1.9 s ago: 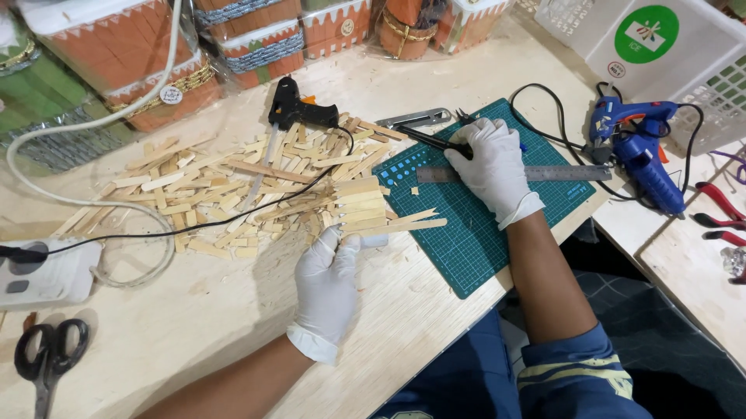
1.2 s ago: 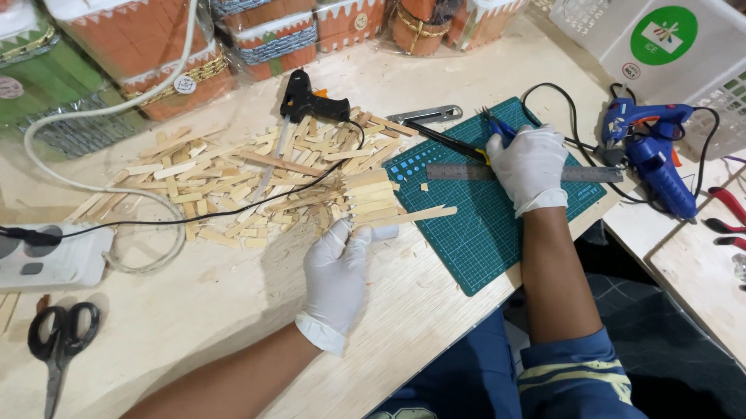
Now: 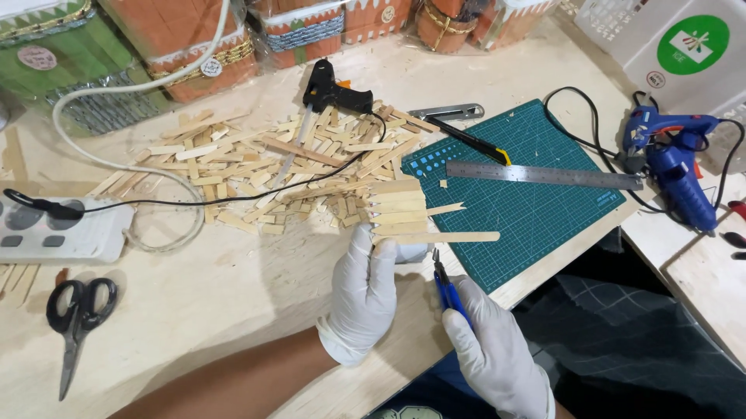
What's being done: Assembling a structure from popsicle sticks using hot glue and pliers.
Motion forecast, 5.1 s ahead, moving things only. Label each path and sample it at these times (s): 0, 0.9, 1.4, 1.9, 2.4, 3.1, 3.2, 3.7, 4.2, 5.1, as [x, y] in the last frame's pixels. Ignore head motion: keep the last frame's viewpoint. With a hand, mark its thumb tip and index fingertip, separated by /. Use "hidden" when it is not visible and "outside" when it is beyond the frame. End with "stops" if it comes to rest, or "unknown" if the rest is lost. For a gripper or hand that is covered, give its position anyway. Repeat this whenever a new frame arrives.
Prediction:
blue-handled cutting pliers: [448, 289] [446, 285] [444, 284] [446, 282] [442, 279] [471, 270] [471, 270] [468, 274] [459, 286] [461, 286]
cup covered in popsicle sticks: [399, 216] [399, 219] [399, 220] [398, 220] [394, 221] [397, 213] [390, 221] [389, 240] [398, 234] [398, 234]
popsicle stick: [437, 237] [440, 240] [437, 241] [436, 240] [434, 238] [480, 235] [481, 236] [479, 243] [466, 255] [450, 223]
left hand: [389, 245]/[405, 235] [394, 249]/[417, 243] [394, 250]/[411, 239] [394, 252]/[415, 243] [389, 246]/[418, 243] [403, 234]/[400, 229] [406, 244]/[401, 235] [416, 270]/[391, 271] [418, 225]/[410, 283] [407, 237]/[392, 264]
right hand: [449, 315]/[433, 285] [443, 303]/[438, 279] [438, 307]/[440, 281] [442, 296]/[443, 280] [436, 288]/[439, 282] [470, 285]/[455, 289] [471, 288]/[454, 285] [468, 292]/[452, 287] [456, 300]/[450, 280] [449, 297]/[452, 257]

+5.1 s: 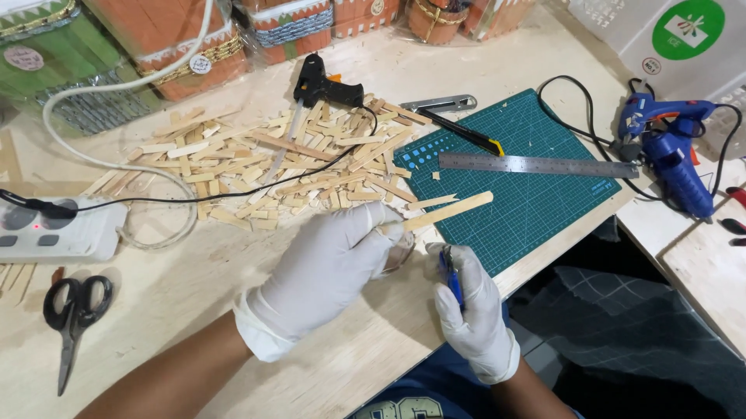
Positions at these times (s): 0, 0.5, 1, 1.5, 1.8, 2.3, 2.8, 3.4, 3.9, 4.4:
blue-handled cutting pliers: [452, 277] [443, 278] [450, 279] [451, 281] [453, 282] [452, 276] [448, 273] [445, 269] [537, 237] [538, 286]
popsicle stick: [438, 214] [444, 231] [447, 240] [448, 240] [446, 241] [447, 241] [451, 241] [441, 225] [460, 241] [415, 257]
left hand: [396, 229]/[382, 256] [407, 245]/[418, 238] [407, 256]/[419, 247] [403, 256]/[418, 247] [403, 259]/[424, 239] [402, 259]/[423, 241] [405, 259]/[421, 243] [397, 243]/[409, 230] [416, 257]/[429, 258] [405, 260]/[414, 251]
right hand: [440, 289]/[443, 249] [444, 297]/[434, 261] [450, 296]/[437, 265] [447, 291]/[430, 272] [446, 290]/[432, 281] [453, 292]/[445, 262] [449, 282]/[443, 290] [438, 284]/[434, 277] [507, 254]/[503, 232] [475, 258]/[485, 269]

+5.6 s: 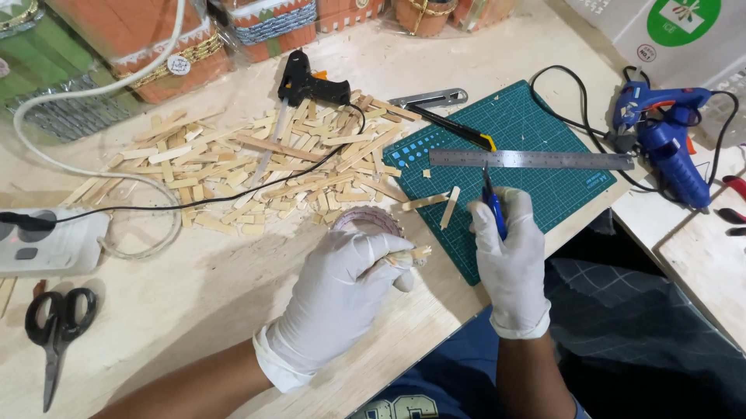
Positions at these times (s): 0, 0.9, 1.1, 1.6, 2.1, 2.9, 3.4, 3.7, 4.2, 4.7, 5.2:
blue-handled cutting pliers: [492, 204] [453, 279] [454, 279] [454, 280] [452, 282] [457, 289] [456, 276] [466, 265] [483, 264] [483, 267] [452, 262]
popsicle stick: [410, 255] [413, 259] [414, 259] [414, 261] [413, 261] [415, 273] [411, 274] [418, 275] [429, 278] [427, 271] [408, 248]
left hand: [405, 252]/[418, 263] [404, 263]/[419, 253] [404, 264]/[421, 254] [405, 264]/[420, 254] [411, 263]/[420, 258] [408, 275]/[422, 264] [398, 274]/[418, 260] [404, 278]/[426, 262] [419, 294]/[438, 245] [413, 269]/[413, 261] [413, 254]/[427, 266]
right hand: [475, 206]/[481, 202] [461, 295]/[454, 281] [461, 295]/[456, 279] [460, 296]/[454, 277] [458, 298]/[450, 276] [453, 300]/[445, 282] [455, 282]/[446, 303] [463, 284]/[438, 281] [452, 283]/[445, 281] [453, 276]/[445, 275] [427, 270]/[416, 259]

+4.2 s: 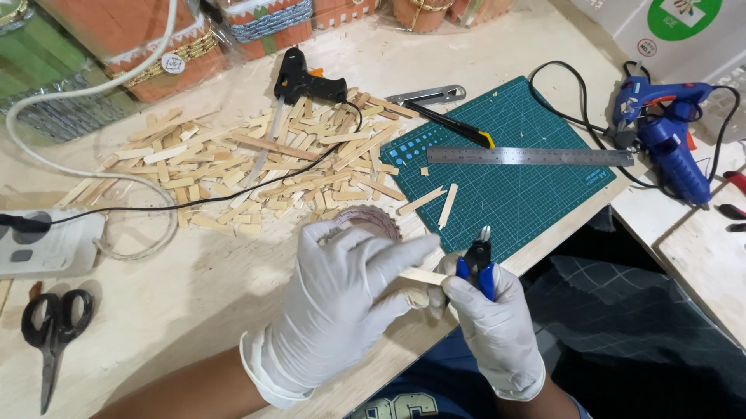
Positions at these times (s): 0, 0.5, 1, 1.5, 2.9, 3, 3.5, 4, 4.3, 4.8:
blue-handled cutting pliers: [479, 262] [479, 264] [448, 260] [372, 135] [468, 192] [468, 192] [496, 204] [481, 280] [479, 292] [478, 297]
popsicle stick: [424, 276] [423, 269] [402, 246] [312, 154] hidden hidden hidden hidden hidden hidden
short popsicle stick piece: [448, 205] [448, 205] [448, 205] [448, 205] [448, 205] [448, 205] [459, 200] [431, 266] [447, 275] [441, 275]
left hand: [413, 293]/[433, 243] [408, 267]/[407, 259] [407, 253]/[421, 264] [321, 167]/[333, 161] [410, 304]/[419, 308] [407, 294]/[422, 299] [450, 304]/[455, 275] [433, 274]/[443, 289] [436, 279]/[443, 280] [433, 279]/[435, 284]
right hand: [448, 280]/[440, 279] [448, 274]/[441, 273] [422, 268]/[412, 257] [361, 147]/[363, 127] [461, 201]/[455, 181] [460, 201]/[456, 181] [472, 216]/[472, 196] [477, 295]/[462, 264] [484, 307]/[459, 286] [481, 313]/[455, 284]

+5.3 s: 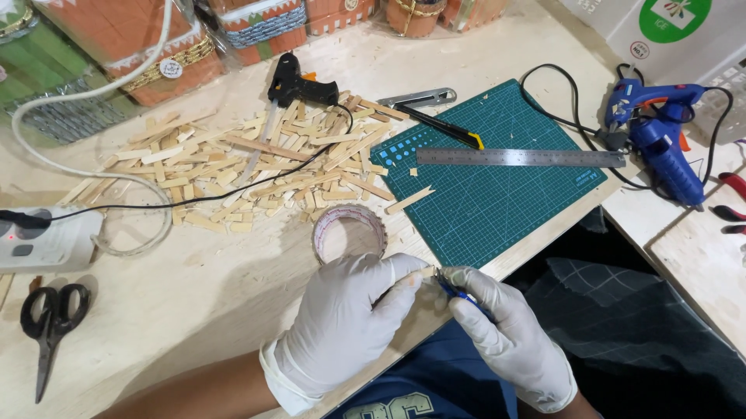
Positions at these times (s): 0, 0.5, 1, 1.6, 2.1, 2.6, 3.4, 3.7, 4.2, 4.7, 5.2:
blue-handled cutting pliers: [457, 292] [458, 297] [447, 291] [487, 251] [464, 255] [483, 249] [497, 246] [501, 252] [470, 251] [471, 245] [487, 253]
cup covered in popsicle sticks: [350, 236] [350, 236] [350, 236] [350, 236] [350, 236] [361, 236] [390, 219] [408, 231] [402, 229] [399, 226] [406, 233]
short popsicle stick piece: [420, 275] [418, 281] [412, 275] [400, 263] [406, 278] [410, 263] [435, 257] [428, 253] [416, 253] [420, 262] [416, 255]
left hand: [414, 277]/[411, 285] [414, 283]/[417, 280] [405, 276]/[393, 286] [384, 266]/[398, 285] [389, 248]/[351, 300] [366, 241]/[365, 242] [400, 255]/[408, 249] [415, 264]/[421, 239] [403, 257]/[409, 243] [405, 259]/[400, 256] [411, 263]/[418, 235]
right hand: [457, 305]/[439, 280] [454, 304]/[441, 298] [431, 288]/[430, 294] [483, 259]/[466, 246] [438, 272]/[434, 260] [443, 260]/[454, 247] [461, 254]/[476, 240] [459, 256]/[479, 241] [454, 253]/[445, 250] [445, 261]/[446, 251] [442, 259]/[458, 251]

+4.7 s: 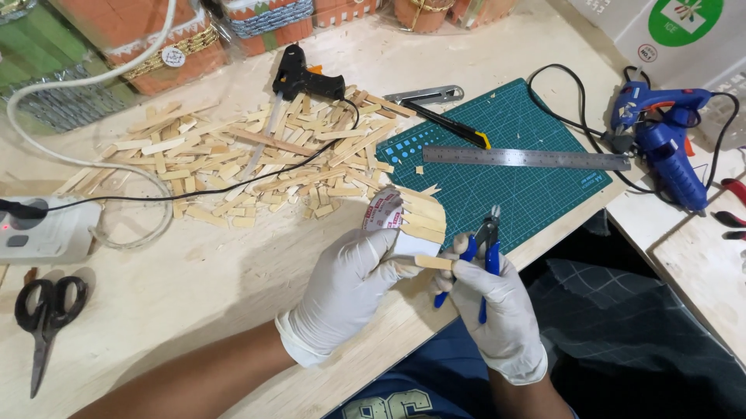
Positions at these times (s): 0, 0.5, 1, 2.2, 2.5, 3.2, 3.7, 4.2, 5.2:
blue-handled cutting pliers: [481, 246] [498, 254] [500, 265] [495, 273] [500, 273] [499, 277] [498, 278] [493, 275] [436, 264]
cup covered in popsicle sticks: [407, 225] [413, 231] [415, 235] [418, 240] [419, 243] [421, 246] [419, 246] [414, 240] [393, 215]
short popsicle stick piece: [429, 262] [424, 255] [420, 261] [416, 262] [419, 264] [421, 269] [421, 269] [419, 268] [406, 241]
left hand: [416, 259]/[410, 255] [422, 263]/[429, 235] [419, 269]/[423, 223] [418, 270]/[430, 242] [416, 269]/[431, 245] [415, 273]/[429, 255] [414, 273]/[428, 252] [413, 271]/[420, 260] [386, 248]/[391, 231]
right hand: [454, 262]/[455, 251] [451, 260]/[467, 251] [450, 265]/[470, 256] [446, 270]/[466, 263] [449, 270]/[469, 263] [450, 277]/[467, 269] [449, 276]/[467, 268] [448, 273]/[464, 263] [440, 281]/[427, 280]

